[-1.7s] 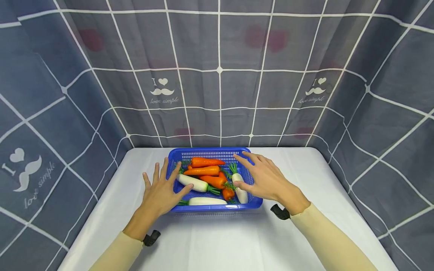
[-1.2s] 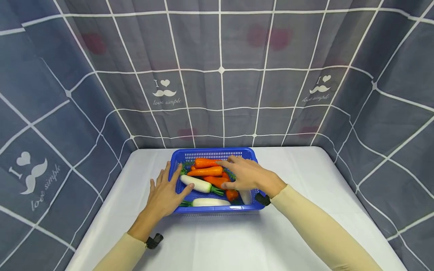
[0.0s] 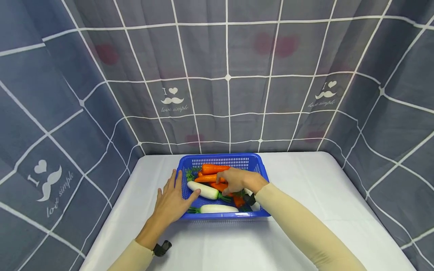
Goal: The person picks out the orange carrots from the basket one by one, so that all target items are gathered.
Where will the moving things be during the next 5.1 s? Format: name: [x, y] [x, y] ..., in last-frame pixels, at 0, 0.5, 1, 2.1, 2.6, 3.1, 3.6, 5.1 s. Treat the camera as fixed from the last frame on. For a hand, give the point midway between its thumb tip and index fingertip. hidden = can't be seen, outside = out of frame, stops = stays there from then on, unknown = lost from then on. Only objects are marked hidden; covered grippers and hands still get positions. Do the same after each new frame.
orange toy carrot: [220, 187] [224, 187] [232, 183] [266, 160] [279, 161] [281, 168] stops
right hand: [217, 192] [222, 191] [233, 187] [268, 164] [283, 166] [287, 171] [288, 172] [260, 159]

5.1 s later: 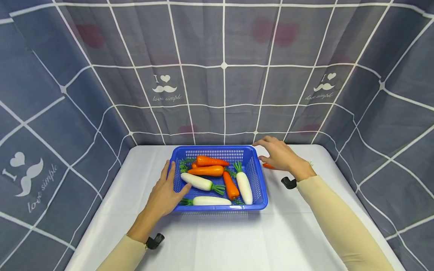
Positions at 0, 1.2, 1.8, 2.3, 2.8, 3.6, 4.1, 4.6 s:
orange toy carrot: [211, 161] [211, 161] [203, 164] [204, 167] [207, 164] [222, 160] [229, 160] [237, 157]
right hand: [255, 153] [204, 162] [196, 166] [198, 170] [199, 165] [215, 160] [227, 158] [238, 152]

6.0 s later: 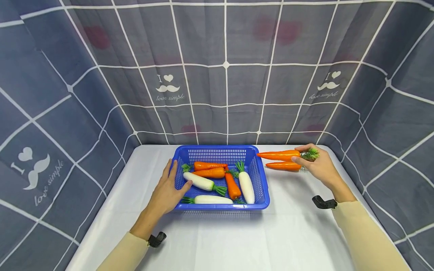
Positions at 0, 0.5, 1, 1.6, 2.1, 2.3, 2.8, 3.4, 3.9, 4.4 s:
orange toy carrot: [281, 156] [287, 162] [288, 171] stops
right hand: [294, 155] [301, 162] [301, 169] [303, 172] [303, 172] [306, 171] [306, 168] [286, 162] [257, 164] [229, 167]

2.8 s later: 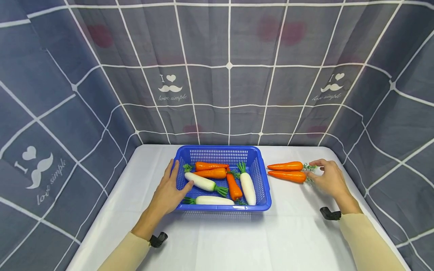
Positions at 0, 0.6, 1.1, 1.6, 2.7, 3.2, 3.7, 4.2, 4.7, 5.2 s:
orange toy carrot: [213, 174] [213, 174] [213, 174] [213, 174] [213, 174] [207, 174] [207, 174] [207, 173] [210, 167] [215, 162]
right hand: [308, 169] [288, 164] [259, 165] [230, 168] [208, 175] [206, 177] [208, 177] [210, 175] [212, 170] [217, 166]

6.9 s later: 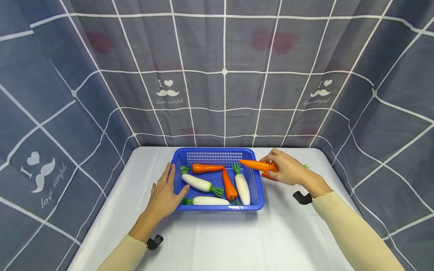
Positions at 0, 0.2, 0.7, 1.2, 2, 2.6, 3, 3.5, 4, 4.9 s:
orange toy carrot: [260, 166] [266, 165] [276, 167] [278, 176] [275, 180] [273, 183] [280, 181] stops
right hand: [264, 169] [270, 171] [281, 174] [285, 181] [284, 184] [283, 186] [278, 183] [266, 174] [251, 168] [229, 174]

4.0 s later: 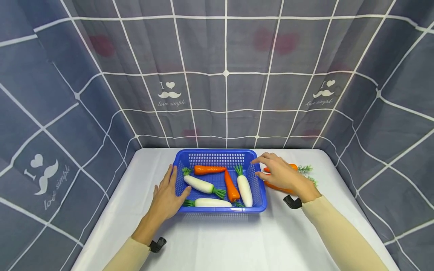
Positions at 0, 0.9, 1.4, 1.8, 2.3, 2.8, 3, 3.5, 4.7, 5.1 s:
orange toy carrot: [231, 187] [231, 187] [231, 187] [231, 187] [231, 189] [230, 189] [229, 188] [226, 184] [241, 172] [258, 177]
right hand: [253, 170] [231, 176] [223, 182] [222, 184] [222, 185] [221, 187] [219, 188] [216, 184] [237, 173] [258, 180]

